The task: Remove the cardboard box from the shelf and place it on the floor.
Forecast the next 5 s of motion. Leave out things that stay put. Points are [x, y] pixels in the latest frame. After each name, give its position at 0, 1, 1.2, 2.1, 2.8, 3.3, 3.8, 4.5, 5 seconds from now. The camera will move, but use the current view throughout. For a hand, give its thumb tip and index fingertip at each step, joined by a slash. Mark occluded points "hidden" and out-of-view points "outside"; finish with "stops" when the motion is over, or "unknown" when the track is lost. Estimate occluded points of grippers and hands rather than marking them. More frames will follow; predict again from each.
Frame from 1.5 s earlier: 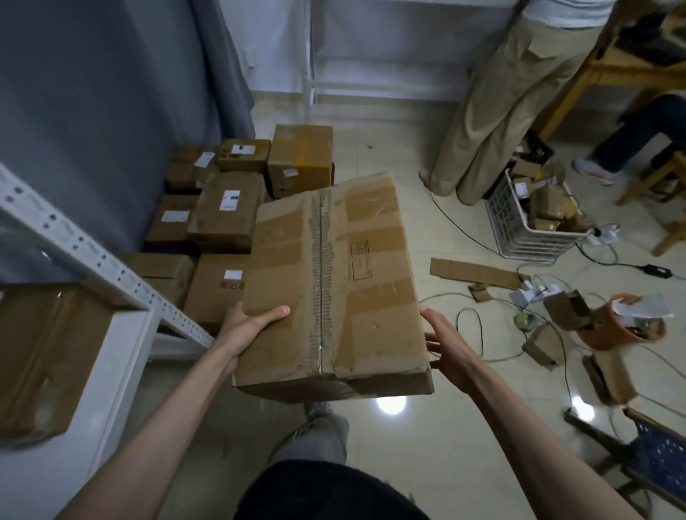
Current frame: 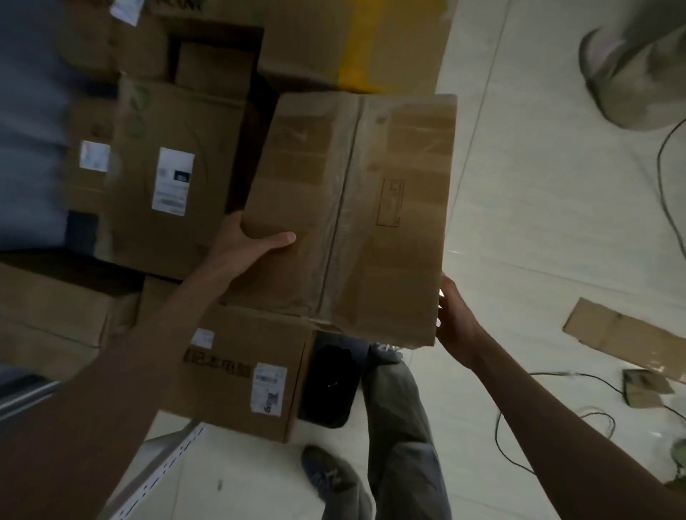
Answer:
left hand: [297, 230]/[260, 210] [295, 270]/[257, 235] [291, 315]/[257, 280] outside unknown
right hand: [429, 267]/[415, 272] [395, 279]/[391, 276] [394, 317]/[392, 304] outside unknown

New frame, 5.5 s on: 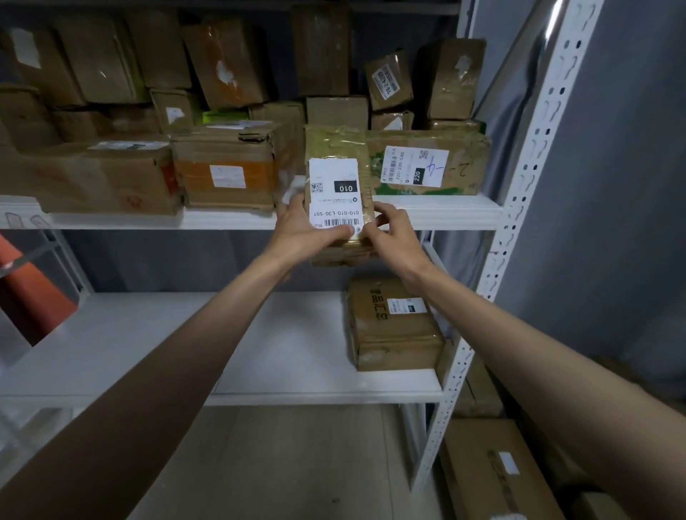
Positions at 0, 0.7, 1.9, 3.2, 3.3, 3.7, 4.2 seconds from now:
small yellow-taped box with 010 label: [338, 193] [478, 287] [658, 398] [598, 353] [589, 351] [533, 358] [501, 356]
left hand: [353, 229]/[316, 197] [516, 329]/[452, 297] outside/[637, 390] [633, 353]/[620, 348] [621, 352]/[606, 348] [539, 364]/[531, 361] [505, 368]/[501, 366]
right hand: [364, 220]/[367, 202] [526, 349]/[528, 313] [676, 418]/outside [599, 372]/[610, 358] [588, 369]/[600, 358] [528, 369]/[546, 362] [504, 368]/[516, 359]

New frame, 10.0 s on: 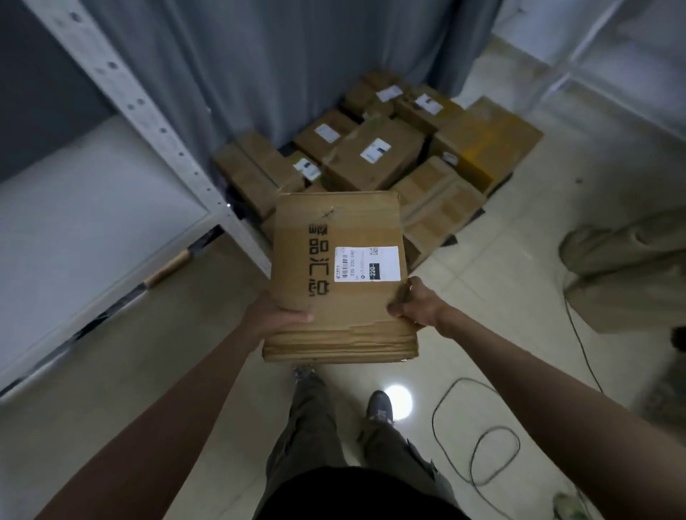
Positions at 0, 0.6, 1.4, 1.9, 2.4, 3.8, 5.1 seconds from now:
flat cardboard box with Chinese print and 226 label: [340, 273] [391, 276] [389, 293] [382, 284] [376, 277] [375, 282] [375, 282]
left hand: [319, 321]/[304, 293] [353, 297]/[340, 268] [358, 302]/[353, 279] [353, 295]/[345, 269] [350, 290]/[338, 262] [275, 224]/[257, 200] unknown
right hand: [389, 309]/[404, 283] [410, 326]/[429, 319] [391, 331]/[405, 327] [381, 321]/[394, 317] [374, 309]/[389, 304] [302, 199]/[304, 187] unknown

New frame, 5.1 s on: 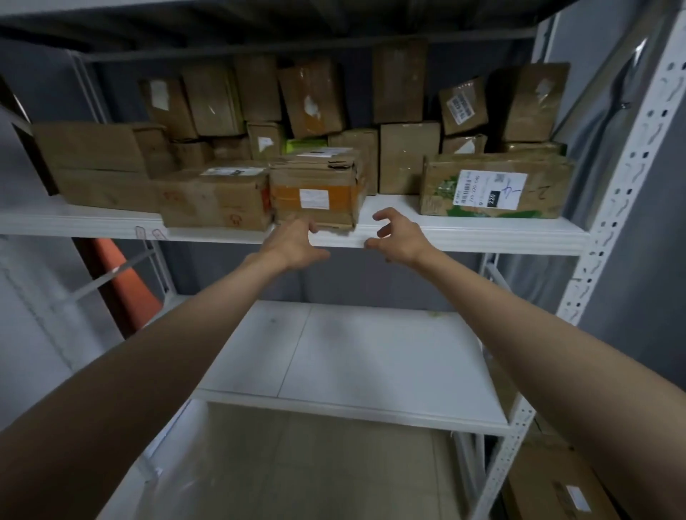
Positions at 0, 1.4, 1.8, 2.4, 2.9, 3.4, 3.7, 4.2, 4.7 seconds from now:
worn cardboard box with orange tape band: [316, 190] [358, 199] [435, 227] outside hidden outside outside outside outside
left hand: [329, 253]/[316, 230] [356, 219]/[318, 178] [433, 247]/[387, 162] outside outside outside outside outside outside
right hand: [364, 241]/[374, 218] [375, 197]/[394, 174] [468, 236]/[502, 212] outside unknown

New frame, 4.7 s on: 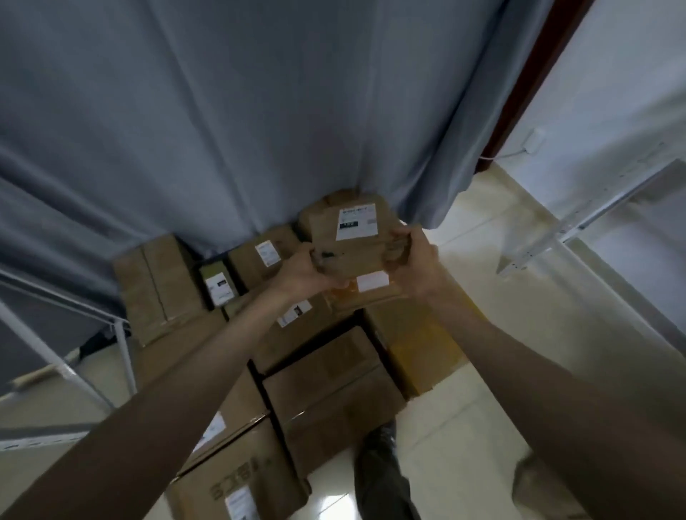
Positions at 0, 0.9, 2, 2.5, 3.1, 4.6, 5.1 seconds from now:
worn cardboard box with orange tape band: [356, 247] [361, 249] [351, 266] [351, 266] hidden hidden hidden
left hand: [353, 283]/[326, 248] [367, 284]/[354, 261] [330, 321]/[331, 308] [182, 428]/[183, 369] outside unknown
right hand: [385, 259]/[395, 233] [390, 269]/[384, 256] [366, 297]/[360, 284] [230, 365]/[229, 328] outside unknown

